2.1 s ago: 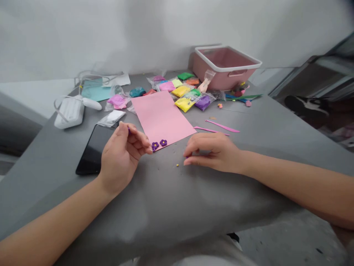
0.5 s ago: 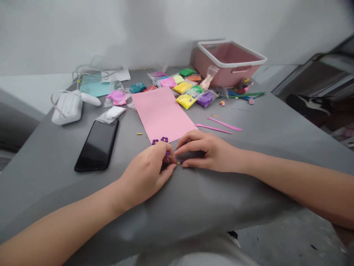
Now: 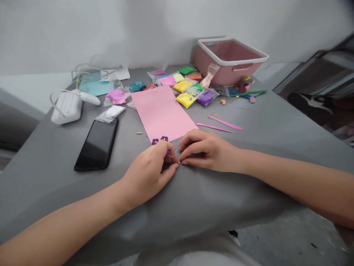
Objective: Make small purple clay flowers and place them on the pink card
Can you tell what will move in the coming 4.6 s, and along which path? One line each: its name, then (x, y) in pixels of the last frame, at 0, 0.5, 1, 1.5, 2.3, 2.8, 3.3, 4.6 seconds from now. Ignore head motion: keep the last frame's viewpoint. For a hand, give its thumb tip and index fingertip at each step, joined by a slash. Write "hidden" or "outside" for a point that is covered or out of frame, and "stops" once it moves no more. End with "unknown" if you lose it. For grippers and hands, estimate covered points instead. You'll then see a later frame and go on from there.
purple clay lump: (168, 153) (168, 153) (167, 152) (166, 152) stops
left hand: (172, 163)/(172, 161) (174, 164)/(173, 161) (172, 162)/(173, 158) (169, 160)/(171, 157) (169, 160)/(170, 158) (167, 159)/(168, 157) (168, 153)/(168, 154) (168, 158)/(169, 157)

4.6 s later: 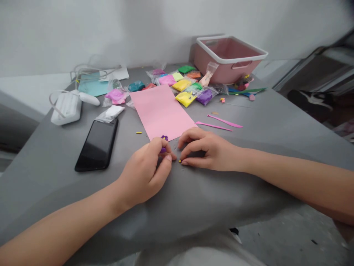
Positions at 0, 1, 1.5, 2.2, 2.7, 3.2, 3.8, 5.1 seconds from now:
purple clay lump: (163, 150) (176, 156) (179, 151) (178, 155) (170, 150) (161, 144) (161, 144) (173, 149)
left hand: (168, 156)/(169, 156) (180, 160)/(180, 141) (178, 152)/(176, 143) (184, 160)/(179, 146) (173, 143)/(176, 149) (165, 134)/(167, 150) (174, 145)/(171, 135) (177, 155)/(179, 154)
right hand: (183, 162)/(182, 162) (187, 160)/(181, 159) (190, 155)/(182, 153) (188, 162)/(183, 161) (193, 127)/(188, 133) (189, 132)/(192, 144) (185, 158)/(184, 157) (186, 143)/(185, 148)

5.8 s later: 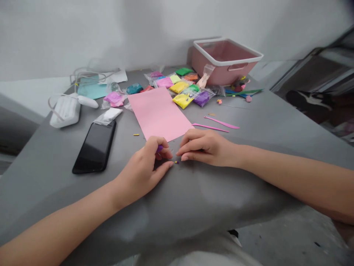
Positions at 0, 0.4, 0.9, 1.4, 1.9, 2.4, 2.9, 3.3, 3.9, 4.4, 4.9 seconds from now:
right hand: (182, 159)/(179, 160) (183, 152)/(181, 156) (183, 164)/(184, 163) (181, 160)/(176, 160) (182, 158)/(178, 157) (180, 157)/(179, 159) (177, 160)/(175, 160) (178, 162)/(176, 162) stops

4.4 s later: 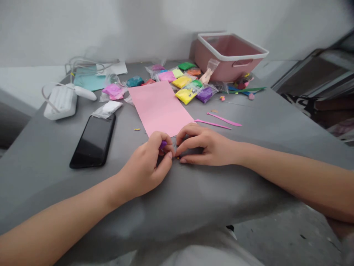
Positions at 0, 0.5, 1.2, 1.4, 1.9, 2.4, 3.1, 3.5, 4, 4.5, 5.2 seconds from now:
purple clay lump: (163, 145) (163, 144) hidden hidden hidden (180, 146) (175, 144) (169, 144) (167, 145) (155, 143) (155, 141)
left hand: (169, 153)/(171, 148) (169, 154)/(171, 148) (175, 145)/(180, 141) (182, 153)/(182, 131) (181, 151)/(178, 138) (180, 147)/(176, 136) (179, 144)/(179, 142) (178, 147)/(172, 140) (175, 136)/(174, 148) (159, 127)/(161, 146) (163, 129)/(164, 148)
right hand: (181, 161)/(176, 158) (181, 159)/(177, 157) (184, 152)/(178, 143) (183, 154)/(176, 150) (187, 151)/(181, 153) (186, 150)/(178, 144) (197, 144)/(194, 144) (193, 142)/(191, 141) (192, 142)/(188, 142) (196, 142)/(191, 145) (189, 159)/(195, 152)

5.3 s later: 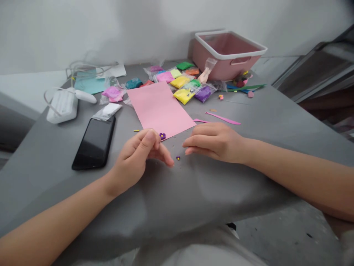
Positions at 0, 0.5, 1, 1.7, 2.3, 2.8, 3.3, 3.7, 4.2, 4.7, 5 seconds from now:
purple clay lump: (152, 142) (152, 141) (162, 147) (162, 146) (162, 145) (161, 143) (162, 143) (160, 144) stops
left hand: (157, 130)/(157, 151) (167, 141)/(158, 151) (170, 155)/(168, 154) (168, 154)/(167, 151) (166, 154)/(167, 151) (165, 154)/(166, 150) (165, 154)/(167, 150) (165, 154)/(167, 147) (166, 154)/(167, 148) (166, 156)/(168, 153) (166, 156)/(167, 153)
right hand: (187, 153)/(187, 149) (189, 154)/(191, 151) (188, 156)/(191, 152) (187, 163)/(182, 162) (187, 162)/(180, 160) (183, 151)/(178, 149) (181, 151)/(177, 151) (186, 161)/(181, 162) (185, 162)/(179, 157) (183, 158)/(179, 157) (183, 158)/(180, 156)

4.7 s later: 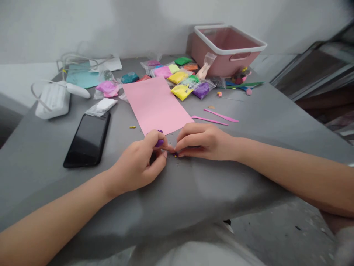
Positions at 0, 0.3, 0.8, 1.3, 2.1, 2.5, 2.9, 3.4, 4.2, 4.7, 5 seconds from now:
purple clay lump: (159, 143) (159, 143) (160, 144) (162, 147) (162, 148) (158, 143) (155, 140) (155, 140) (167, 151) (176, 159) (176, 155)
left hand: (162, 154)/(165, 150) (163, 154)/(163, 151) (162, 155)/(164, 152) (163, 158)/(166, 156) (163, 158)/(166, 156) (164, 153)/(165, 150) (163, 147)/(163, 145) (164, 148)/(162, 147) (168, 143)/(173, 139) (179, 162)/(178, 140) (177, 160)/(172, 141)
right hand: (180, 156)/(176, 154) (180, 155)/(177, 153) (182, 155)/(179, 156) (183, 159)/(179, 158) (183, 159)/(180, 159) (182, 156)/(181, 153) (182, 162)/(180, 160) (183, 157)/(177, 159) (186, 149)/(177, 148) (182, 161)/(177, 159) (184, 158)/(181, 159)

